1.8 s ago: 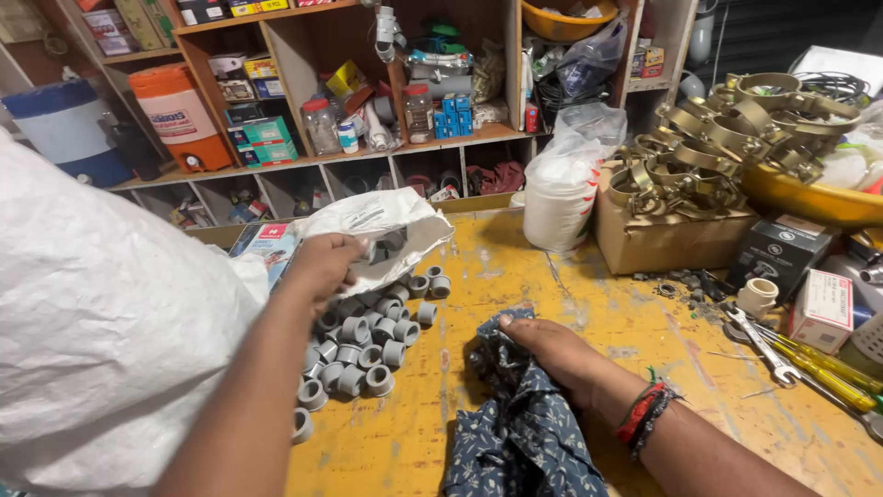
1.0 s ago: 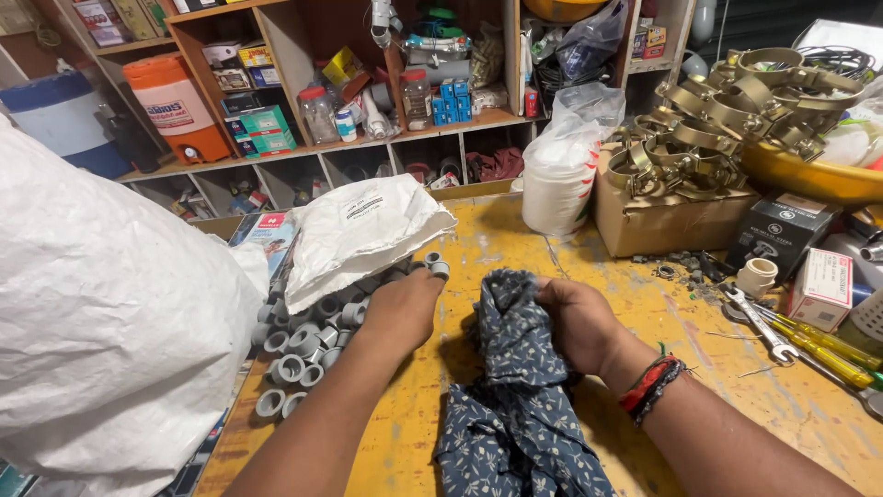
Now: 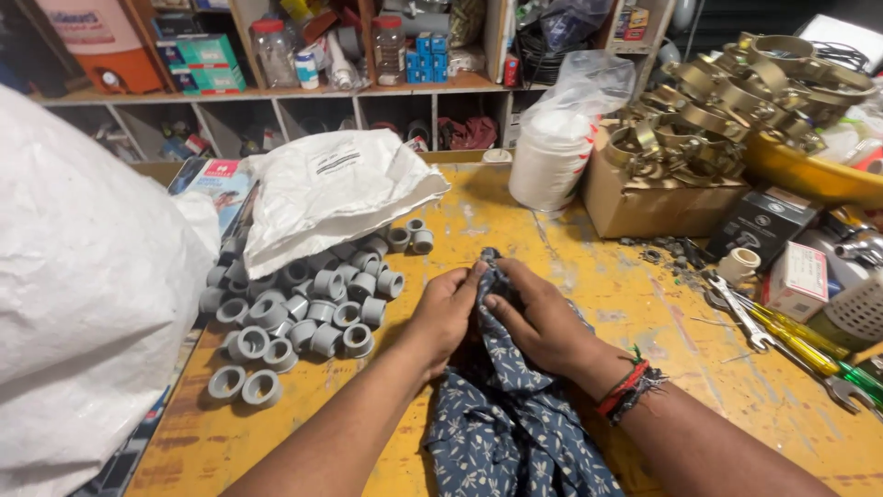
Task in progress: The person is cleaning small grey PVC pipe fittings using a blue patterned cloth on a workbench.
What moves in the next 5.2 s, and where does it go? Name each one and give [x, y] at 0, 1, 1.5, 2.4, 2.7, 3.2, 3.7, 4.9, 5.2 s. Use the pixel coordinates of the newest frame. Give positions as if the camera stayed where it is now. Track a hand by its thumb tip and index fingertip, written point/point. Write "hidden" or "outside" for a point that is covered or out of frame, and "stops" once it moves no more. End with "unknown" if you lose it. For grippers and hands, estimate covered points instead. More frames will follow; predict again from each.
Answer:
blue patterned cloth: [508, 393] [508, 369] [492, 356] [498, 363] [519, 375] [541, 387] [507, 376] [502, 361] [484, 365]
grey PVC pipe fitting: hidden hidden [527, 271] [531, 255] [565, 242] [543, 251] [516, 268] [450, 261] hidden
left hand: [475, 263]/[491, 285] [458, 274]/[455, 289] [415, 255]/[456, 259] [445, 277]/[480, 262] [425, 259]/[443, 265] [521, 343]/[506, 315] [476, 284]/[496, 274] [442, 268]/[448, 254] [452, 270]/[465, 262]
right hand: [489, 302]/[489, 269] [571, 222]/[533, 246] [525, 271]/[514, 248] [530, 263]/[522, 239] [560, 238]/[555, 222] [549, 247]/[564, 249] [527, 274]/[524, 254] [538, 311]/[544, 324] [483, 303]/[502, 301]

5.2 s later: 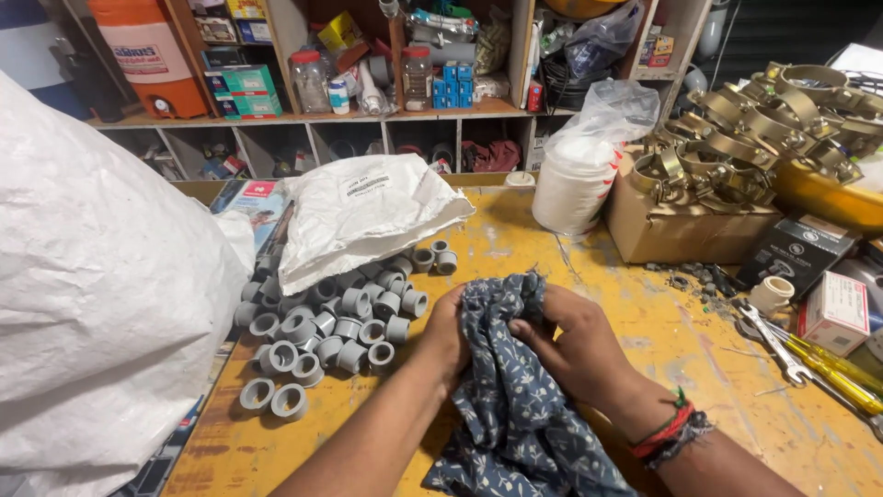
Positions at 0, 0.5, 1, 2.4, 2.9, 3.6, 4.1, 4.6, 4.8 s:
blue patterned cloth: [517, 389] [531, 397] [528, 406] [524, 435] [522, 445] [523, 438] [519, 435] [528, 438] [518, 435]
left hand: [487, 292]/[500, 285] [517, 315]/[526, 298] [499, 318]/[509, 295] [494, 311]/[488, 293] [498, 308]/[512, 308] [508, 310]/[510, 300] [495, 302]/[509, 301] [497, 302]/[500, 301] [487, 303]/[492, 298]
right hand: [516, 326]/[536, 324] [534, 322]/[536, 313] [538, 307]/[524, 308] [519, 313]/[508, 315] [517, 321]/[509, 325] [525, 315]/[513, 306] [519, 316]/[521, 320] [526, 311]/[521, 314] [519, 321]/[527, 330]

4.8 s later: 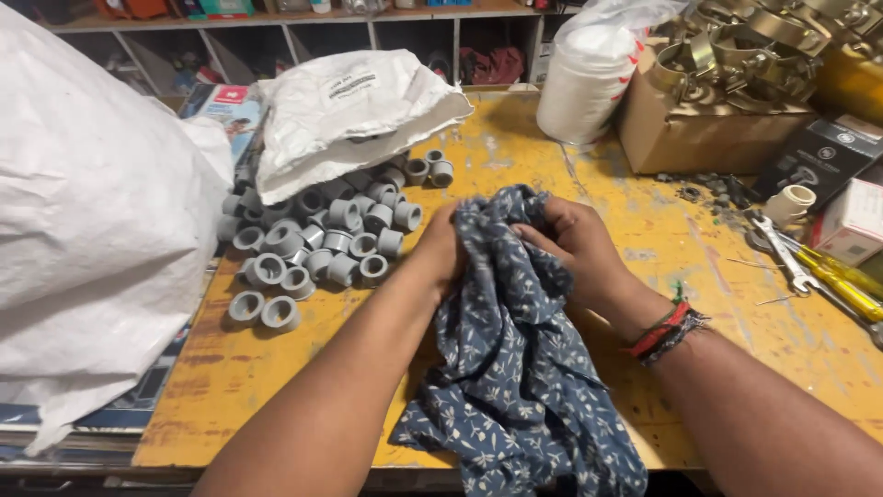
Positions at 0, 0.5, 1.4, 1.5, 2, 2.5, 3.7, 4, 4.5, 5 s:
blue patterned cloth: [513, 345] [524, 344] [522, 320] [523, 319] [527, 320] [507, 325] [522, 324] [518, 319] [515, 304] [510, 305]
grey PVC pipe fitting: hidden hidden hidden hidden hidden hidden hidden hidden [384, 149] [327, 148]
left hand: [481, 212]/[488, 207] [501, 216]/[501, 212] [495, 205]/[507, 195] [491, 202]/[499, 202] [511, 212]/[505, 209] [483, 187]/[518, 187] [497, 202]/[502, 171] [509, 222]/[505, 193] [367, 136]/[376, 144] [344, 144]/[307, 146]
right hand: [516, 229]/[525, 238] [528, 219]/[517, 218] [543, 191]/[529, 195] [533, 198]/[522, 192] [545, 200]/[524, 189] [511, 240]/[522, 225] [552, 194]/[524, 199] [548, 193]/[529, 199] [556, 174]/[540, 182] [546, 177]/[530, 185]

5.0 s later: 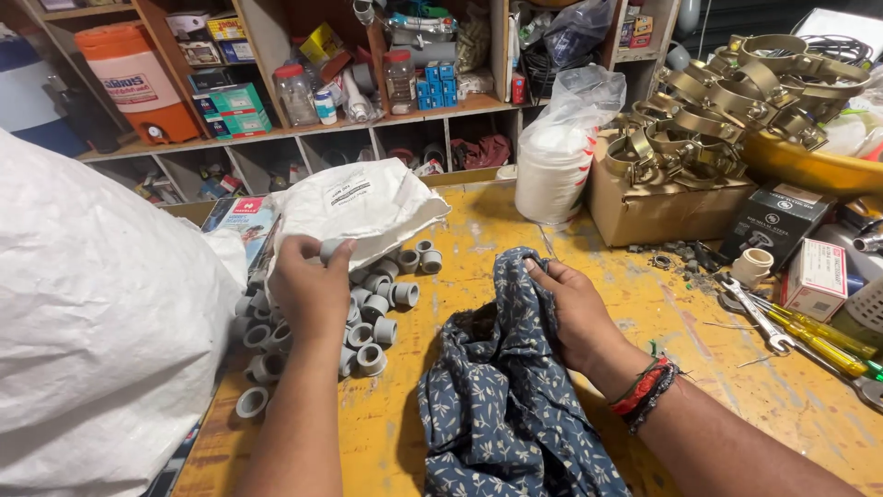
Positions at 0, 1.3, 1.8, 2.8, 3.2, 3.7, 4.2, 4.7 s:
grey PVC pipe fitting: [406, 294] [406, 294] hidden hidden [473, 290] [484, 289] [474, 281] [478, 285]
left hand: [350, 246]/[319, 250] [329, 253]/[328, 238] [405, 305]/[424, 280] [476, 270]/[473, 261] [461, 274]/[475, 289] [467, 277]/[477, 283] [456, 274]/[470, 278] [457, 276]/[468, 279]
right hand: [529, 264]/[516, 272] [538, 259]/[520, 263] [556, 272]/[533, 248] [515, 323]/[497, 307] [502, 323]/[477, 295] [532, 279]/[523, 273] [532, 291]/[520, 289] [539, 296]/[525, 288]

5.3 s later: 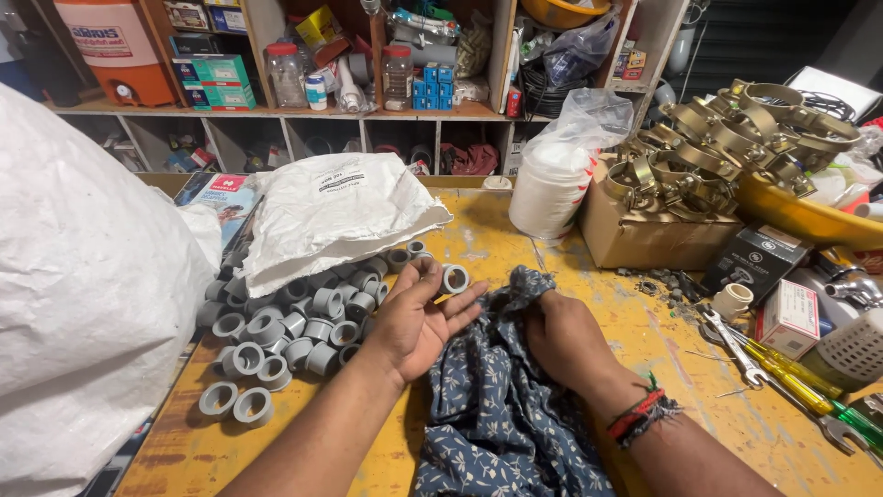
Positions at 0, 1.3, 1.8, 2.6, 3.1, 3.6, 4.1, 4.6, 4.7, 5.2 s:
grey PVC pipe fitting: [454, 279] [470, 290] [473, 295] [469, 289] [474, 291] [476, 290] [479, 291] [482, 291] [483, 292] [461, 281]
left hand: [435, 266]/[437, 267] [450, 294]/[452, 257] [469, 301]/[472, 268] [481, 307]/[469, 256] [488, 310]/[472, 256] [489, 309]/[470, 251] [492, 312]/[475, 254] [494, 314]/[477, 256] [494, 313]/[477, 255] [446, 271]/[458, 285]
right hand: [533, 314]/[537, 313] [523, 320]/[517, 305] [525, 319]/[515, 301] [527, 319]/[516, 301] [525, 319]/[515, 299] [526, 321]/[511, 301] [525, 319]/[521, 300] [526, 320]/[519, 296] [527, 320]/[517, 296] [521, 313]/[509, 295]

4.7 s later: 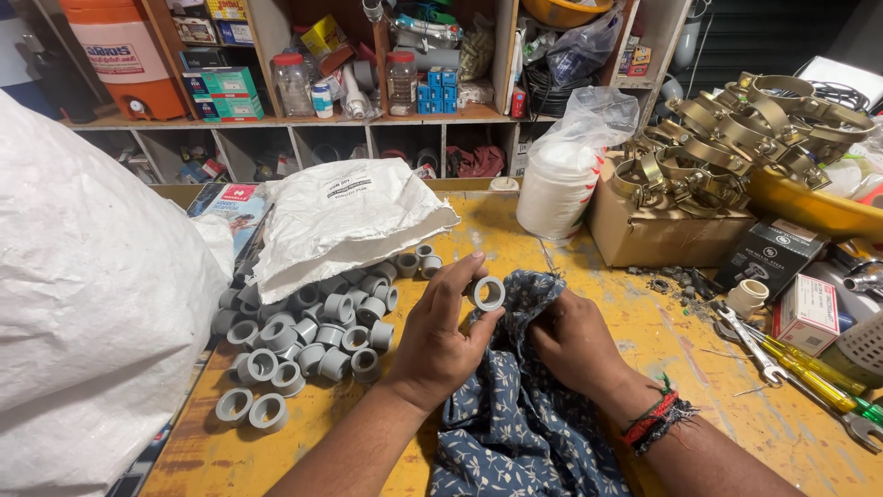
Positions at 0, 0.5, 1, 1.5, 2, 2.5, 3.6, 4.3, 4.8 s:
blue patterned cloth: [517, 398] [514, 393] [508, 404] [488, 410] [483, 418] [499, 413] [507, 415] [527, 388] [510, 404]
grey PVC pipe fitting: [487, 294] [466, 284] [491, 311] [499, 301] [507, 300] [506, 295] [499, 302] [471, 284] [499, 305]
left hand: [499, 316]/[480, 258] [451, 275]/[464, 288] [484, 298]/[490, 309] [489, 298]/[489, 271] [487, 289]/[488, 266] [490, 300]/[496, 260] [496, 301]/[501, 293] [466, 285]/[473, 267] [488, 293]/[487, 290]
right hand: [534, 322]/[523, 297] [528, 315]/[515, 298] [508, 349]/[484, 323] [492, 351]/[481, 327] [500, 361]/[484, 338] [514, 340]/[492, 315] [510, 324]/[497, 315] [567, 298]/[548, 295] [514, 344]/[502, 321]

